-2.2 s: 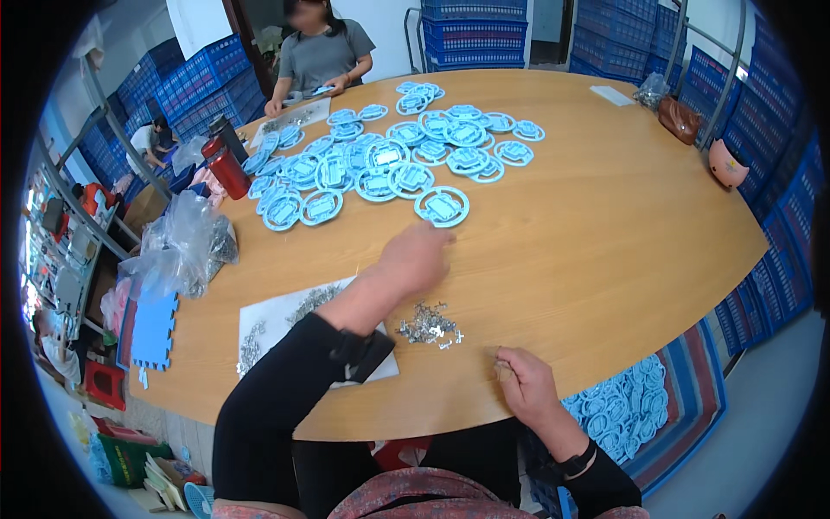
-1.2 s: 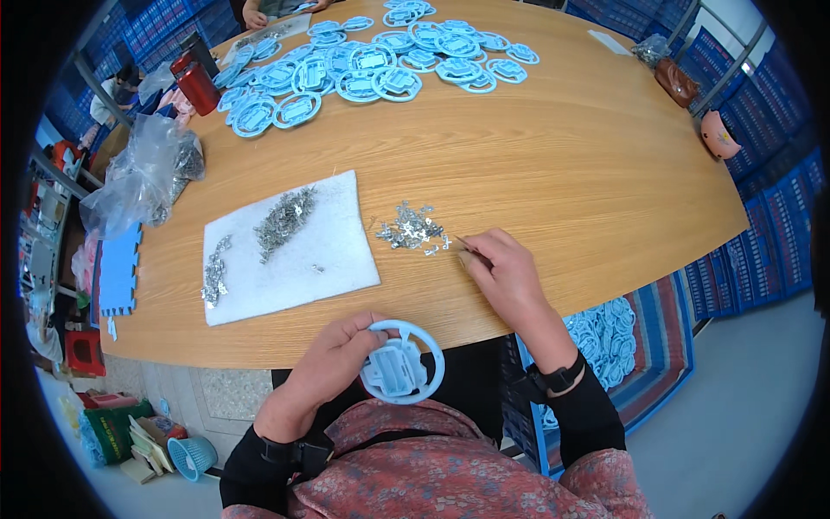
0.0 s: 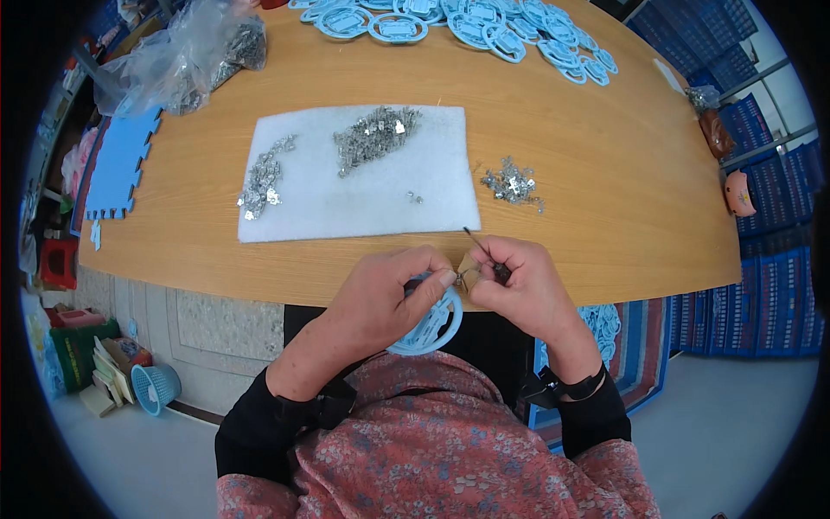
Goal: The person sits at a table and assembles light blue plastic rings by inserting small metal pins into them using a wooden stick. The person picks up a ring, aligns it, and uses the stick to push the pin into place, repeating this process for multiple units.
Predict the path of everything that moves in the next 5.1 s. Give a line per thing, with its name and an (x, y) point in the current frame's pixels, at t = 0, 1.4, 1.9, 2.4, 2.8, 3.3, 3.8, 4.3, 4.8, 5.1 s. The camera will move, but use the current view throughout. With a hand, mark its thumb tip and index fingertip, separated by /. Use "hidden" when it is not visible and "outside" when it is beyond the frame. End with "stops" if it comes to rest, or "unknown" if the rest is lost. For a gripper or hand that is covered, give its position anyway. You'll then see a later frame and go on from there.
light blue plastic ring: (423, 315) (451, 266) (444, 267) (445, 266) (444, 266) (445, 267) (443, 266) (450, 263) (456, 281) (459, 301)
thin pointed hand tool: (486, 254) (518, 266) (482, 254) (479, 267) hidden hidden hidden (499, 259) (507, 252) (504, 265)
small metal pin: (459, 276) (488, 261) hidden hidden hidden hidden hidden hidden hidden hidden
left hand: (445, 277)/(441, 275) (448, 281)/(449, 229) (449, 272)/(441, 231) (453, 271)/(445, 231) (445, 270)/(439, 230) (450, 272)/(445, 233) (449, 271)/(445, 231) (454, 260)/(449, 226) (455, 289)/(453, 237) (449, 286)/(457, 238)
right hand: (472, 286)/(482, 277) (497, 274)/(501, 254) (478, 267)/(483, 247) (485, 279)/(472, 247) (493, 274)/(479, 243) (496, 276)/(476, 251) (498, 266)/(481, 250) (506, 260)/(497, 241) (500, 269)/(484, 271) (499, 280)/(481, 291)

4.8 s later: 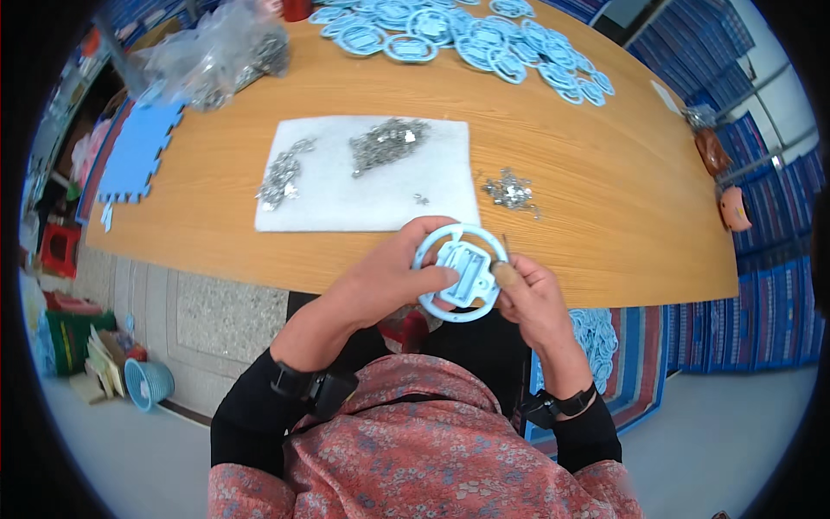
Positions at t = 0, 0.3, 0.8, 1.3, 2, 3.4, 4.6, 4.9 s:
light blue plastic ring: (459, 272) (461, 291) (455, 274) (419, 248) (473, 255) (377, 261) (397, 250) (399, 251)
thin pointed hand tool: (506, 250) (503, 261) (508, 249) (471, 271) (544, 266) (417, 176) (446, 237) (440, 246)
small metal pin: hidden hidden hidden hidden hidden (386, 202) (426, 240) hidden
left hand: (458, 279)/(457, 235) (452, 277)/(460, 236) (443, 255)/(454, 235) (431, 233)/(457, 232) (440, 257)/(440, 229) (375, 210)/(379, 217) (392, 221)/(391, 206) (391, 222)/(390, 208)
right hand: (500, 265)/(485, 268) (498, 274)/(482, 286) (507, 268)/(484, 265) (459, 273)/(441, 246) (510, 278)/(503, 269) (403, 204)/(408, 203) (432, 253)/(441, 238) (441, 257)/(436, 232)

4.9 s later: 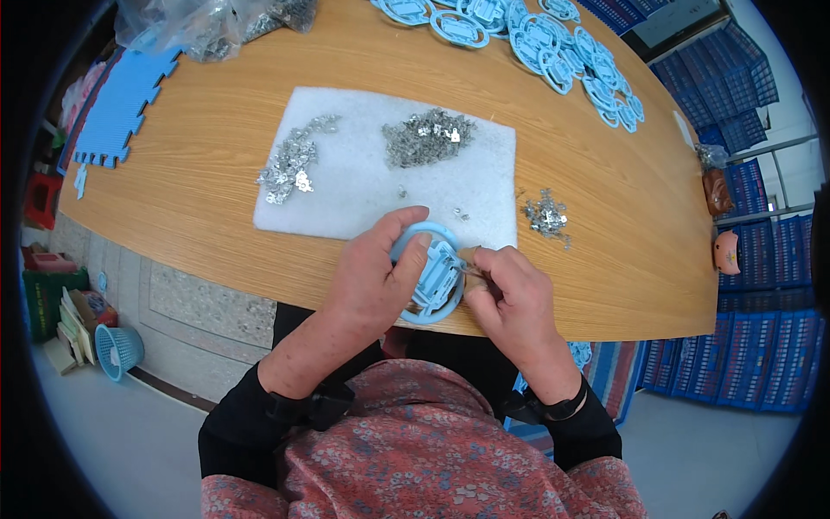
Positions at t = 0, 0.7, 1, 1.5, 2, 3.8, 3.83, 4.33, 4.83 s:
light blue plastic ring: (428, 272) (441, 310) (441, 317) (394, 291) (412, 306) (408, 301) (412, 302) (418, 292) (415, 291)
thin pointed hand tool: (475, 272) (502, 264) (500, 264) (477, 269) (475, 259) (456, 201) (460, 202) (520, 253) (470, 282)
small metal pin: hidden hidden hidden hidden hidden (419, 229) (423, 232) (483, 270) hidden
left hand: (425, 240)/(421, 217) (434, 310)/(469, 243) (426, 306)/(459, 259) (411, 254)/(444, 255) (420, 272)/(444, 263) (415, 236)/(414, 241) (419, 238)/(417, 242) (402, 256)/(418, 247) (401, 251)/(412, 239)
right hand: (473, 283)/(474, 257) (475, 275)/(459, 284) (471, 279)/(452, 282) (439, 280)/(447, 246) (451, 282)/(448, 258) (439, 236)/(432, 234) (443, 238)/(435, 236) (490, 275)/(492, 270) (441, 285)/(447, 269)

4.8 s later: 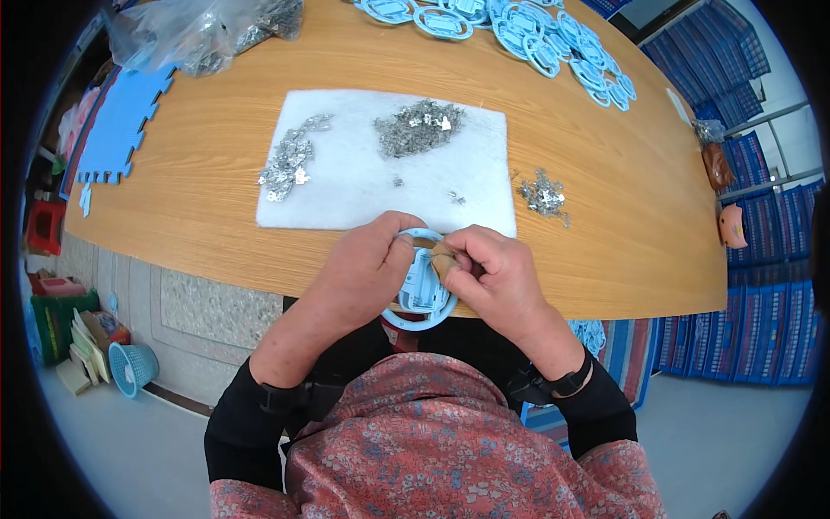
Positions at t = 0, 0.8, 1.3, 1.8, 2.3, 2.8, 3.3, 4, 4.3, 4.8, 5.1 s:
light blue plastic ring: (419, 279) (422, 277) (423, 278) (426, 272) (463, 310) (446, 293) (471, 307) hidden hidden hidden hidden
thin pointed hand tool: (472, 265) hidden hidden (459, 255) (495, 260) (499, 258) (538, 274) hidden hidden hidden hidden
light blue plastic ring: (514, 40) (514, 40) (514, 40) (514, 40) (514, 40) (514, 40) (514, 40) (514, 40) (514, 40) (518, 54) (492, 80)
light blue plastic ring: (542, 56) (542, 56) (542, 56) (542, 56) (542, 56) (542, 56) (542, 56) (542, 56) (542, 56) (550, 65) (549, 87)
light blue plastic ring: (528, 21) (528, 21) (528, 21) (528, 21) (528, 21) (528, 21) (528, 21) (528, 21) (528, 21) (528, 28) (495, 43)
light blue plastic ring: (442, 23) (442, 23) (442, 23) (442, 23) (442, 23) (442, 23) (442, 23) (442, 23) (446, 25) (432, 35) (415, 62)
left hand: (402, 239)/(413, 228) (402, 236)/(414, 227) (404, 236)/(413, 228) (398, 232)/(412, 226) (437, 282)/(456, 249) (448, 265)/(473, 265) (502, 304)/(519, 281) (432, 43)/(421, 34) (465, 20)/outside (516, 64)/(509, 36) (473, 61)/(471, 49)
right hand: (444, 269)/(448, 254) (470, 281)/(458, 252) (474, 283)/(454, 255) (472, 270)/(464, 248) (498, 271)/(487, 289) (477, 289)/(482, 289) (507, 294)/(494, 275) (644, 339)/(632, 338) (613, 283)/(612, 275) (598, 279)/(595, 277) (596, 277)/(596, 273)

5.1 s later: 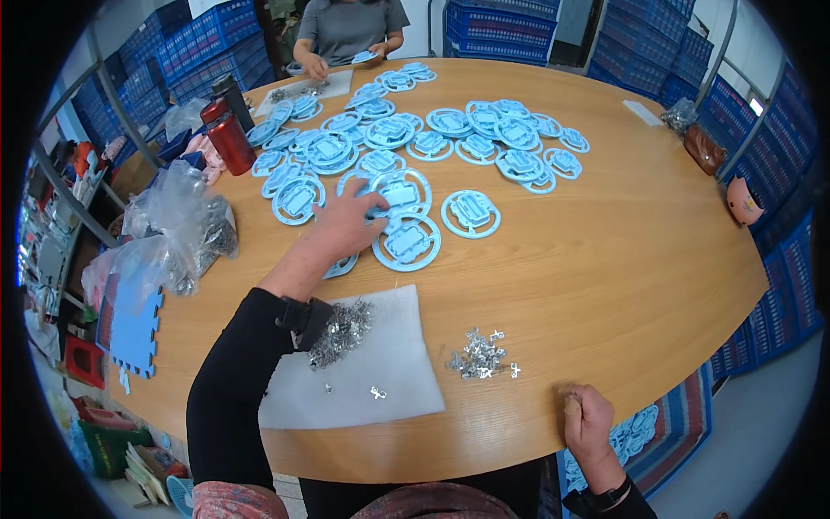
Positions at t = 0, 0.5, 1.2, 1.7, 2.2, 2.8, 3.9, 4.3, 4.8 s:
thin pointed hand tool: hidden hidden hidden hidden (434, 443) hidden (494, 420) (486, 444) (463, 443)
light blue plastic ring: (406, 241) (416, 257) (384, 401) (335, 448) (348, 463) (407, 471) (429, 462) stops
left hand: (385, 226)/(382, 210) (426, 261)/(418, 241) (372, 367)/(389, 345) (317, 417)/(332, 412) (326, 438)/(348, 429) (402, 453)/(413, 443) (442, 434)/(442, 433) (428, 431)/(437, 422) (430, 430)/(437, 419)
right hand: (570, 399)/(568, 395) (573, 396)/(572, 391) (564, 396)/(557, 385) (438, 408)/(418, 388) (424, 454)/(419, 431) (464, 439)/(464, 428) (477, 437)/(484, 424) (468, 452)/(471, 441) (459, 449)/(460, 439)

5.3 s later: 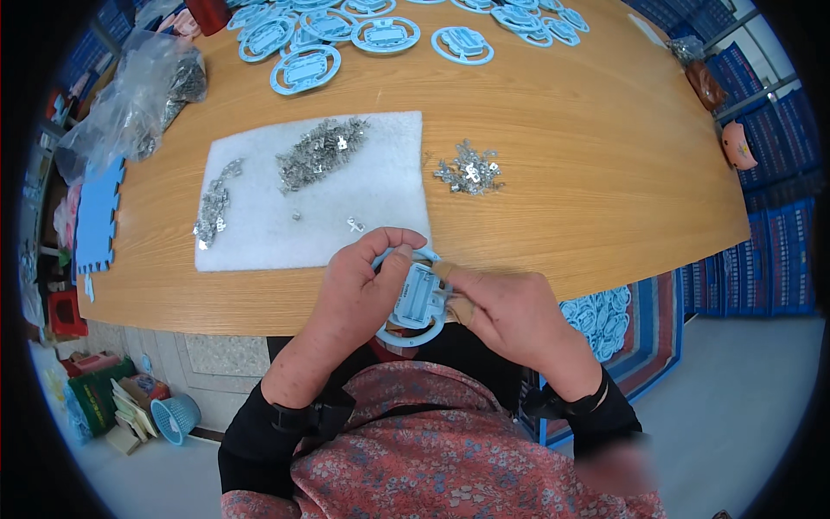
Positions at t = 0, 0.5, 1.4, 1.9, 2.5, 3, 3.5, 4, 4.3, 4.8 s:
thin pointed hand tool: (454, 295) (452, 290) (457, 278) (452, 293) (467, 265) (450, 296) (396, 251) (349, 211) (297, 205) hidden
light blue plastic ring: (410, 296) (412, 296) (409, 293) (408, 297) (429, 313) (386, 289) (364, 323) (349, 328) (330, 326) (361, 314)
left hand: (403, 251)/(418, 249) (402, 250)/(419, 247) (395, 246)/(415, 239) (395, 251)/(411, 243) (414, 286)/(432, 263) (393, 260)/(426, 250) (351, 284)/(366, 274) (325, 317)/(337, 273) (313, 315)/(327, 278) (348, 252)/(361, 258)
right hand: (463, 305)/(447, 272) (462, 293)/(447, 272) (473, 294)/(459, 275) (464, 295)/(454, 284) (464, 284)/(459, 296) (438, 305)/(418, 269) (430, 331)/(407, 307) (353, 228)/(352, 211) (314, 217)/(321, 206) (391, 242)/(386, 231)

